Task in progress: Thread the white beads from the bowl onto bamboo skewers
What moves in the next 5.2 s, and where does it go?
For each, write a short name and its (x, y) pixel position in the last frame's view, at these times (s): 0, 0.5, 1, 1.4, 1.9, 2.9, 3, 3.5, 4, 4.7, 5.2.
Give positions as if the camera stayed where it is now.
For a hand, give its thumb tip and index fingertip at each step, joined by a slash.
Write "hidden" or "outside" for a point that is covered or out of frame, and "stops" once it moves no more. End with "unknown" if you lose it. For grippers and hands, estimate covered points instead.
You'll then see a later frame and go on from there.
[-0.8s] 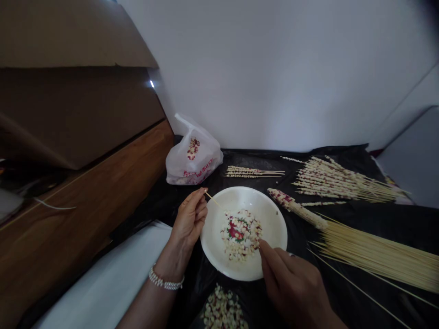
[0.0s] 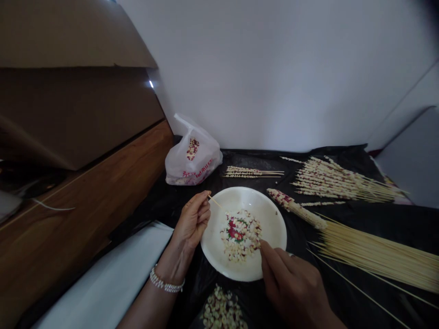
bamboo skewer with white and red beads: (237, 222) (238, 220) (239, 217) (240, 214) (241, 212) (238, 217) stops
left hand: (209, 193)/(207, 196) (213, 197)/(210, 197) (226, 204)/(222, 206) (226, 201)/(229, 201) (230, 217)/(229, 202) (206, 196)/(208, 186) (204, 195)/(207, 189) (203, 193)/(203, 188) stops

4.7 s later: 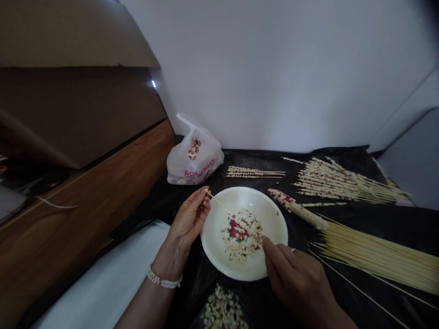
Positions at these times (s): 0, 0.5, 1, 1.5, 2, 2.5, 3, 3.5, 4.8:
bamboo skewer with white and red beads: (237, 218) (238, 218) (238, 218) (238, 218) (239, 215) (245, 211) (249, 205) (250, 206) (243, 272)
left hand: (206, 194)/(206, 188) (207, 194)/(205, 188) (206, 194)/(205, 189) (208, 195)/(210, 191) (224, 201)/(225, 200) (227, 207)/(229, 200) (226, 207)/(230, 198) (227, 203)/(227, 197) (217, 203)/(218, 198)
right hand: (274, 251)/(262, 239) (273, 252)/(263, 240) (272, 252)/(262, 240) (270, 251)/(261, 239) (272, 252)/(264, 239) (273, 243)/(267, 233) (277, 240)/(272, 228) (282, 238)/(275, 224) (252, 316)/(247, 307)

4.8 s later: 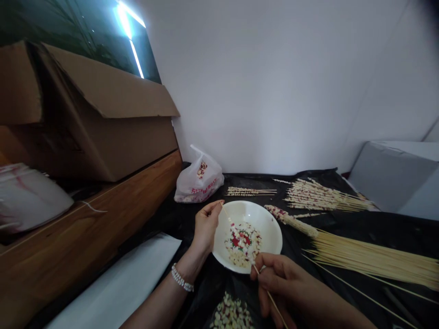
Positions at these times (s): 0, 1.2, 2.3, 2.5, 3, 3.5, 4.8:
bamboo skewer with white and red beads: (246, 253) (245, 254) (247, 252) (247, 252) (249, 255) (248, 254) (254, 245)
left hand: (223, 203)/(223, 202) (221, 202)/(222, 201) (217, 199)/(221, 200) (218, 200)/(219, 200) (217, 203)/(219, 201) (220, 205)/(221, 203) (236, 222)/(237, 211)
right hand: (255, 275)/(251, 278) (254, 275)/(250, 280) (248, 263)/(253, 275) (248, 264)/(252, 273) (246, 265)/(252, 274) (247, 264)/(253, 275) (255, 254)/(256, 264)

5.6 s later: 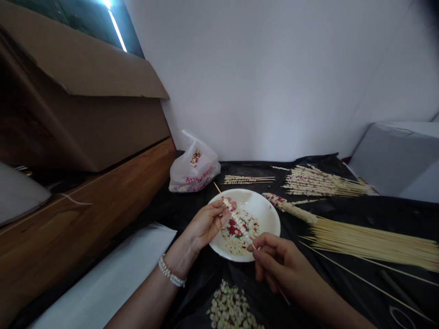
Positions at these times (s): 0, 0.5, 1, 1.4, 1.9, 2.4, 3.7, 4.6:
bamboo skewer with white and red beads: (248, 239) (247, 240) (245, 242) (243, 245) stops
left hand: (227, 211)/(229, 200) (219, 193)/(222, 201) (213, 194)/(214, 190) (210, 194)/(209, 186) (209, 194)/(208, 187) (209, 192)/(208, 187) (211, 194)/(209, 189) (210, 192)/(212, 190)
right hand: (248, 248)/(250, 255) (248, 250)/(248, 255) (245, 254)/(247, 261) (242, 255)/(245, 265) stops

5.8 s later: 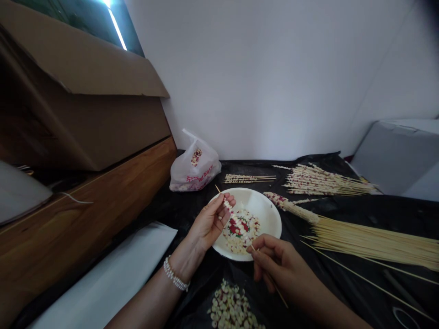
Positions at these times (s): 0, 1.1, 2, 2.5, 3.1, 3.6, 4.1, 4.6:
left hand: (223, 197)/(226, 195) (224, 220)/(228, 192) (218, 197)/(218, 193) (209, 192)/(208, 186) (211, 192)/(209, 186) (212, 192)/(209, 187) (212, 190)/(211, 186) (208, 189)/(210, 188)

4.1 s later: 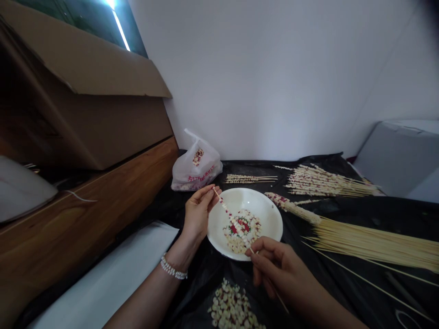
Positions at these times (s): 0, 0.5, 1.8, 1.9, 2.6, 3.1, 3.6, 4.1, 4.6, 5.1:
bamboo skewer with white and red beads: (246, 241) (244, 243) (242, 236) (242, 233) (253, 204) (250, 205) (248, 206) (258, 223) (250, 246) (244, 253)
left hand: (214, 190)/(213, 186) (210, 189)/(211, 188) (220, 198)/(222, 195) (221, 198)/(223, 195) (249, 231)/(247, 230) (237, 245)/(249, 242) (240, 234)/(248, 238) (226, 204)/(226, 201) (218, 196)/(220, 189) (214, 196)/(215, 189)
right hand: (246, 250)/(247, 259) (245, 256)/(247, 262) (251, 255)/(251, 264) (252, 255)/(249, 261) (271, 234)/(265, 231) (269, 236)/(262, 234) (270, 236)/(262, 233) (262, 236)/(262, 243) (253, 259)/(255, 266) (245, 267)/(245, 277)

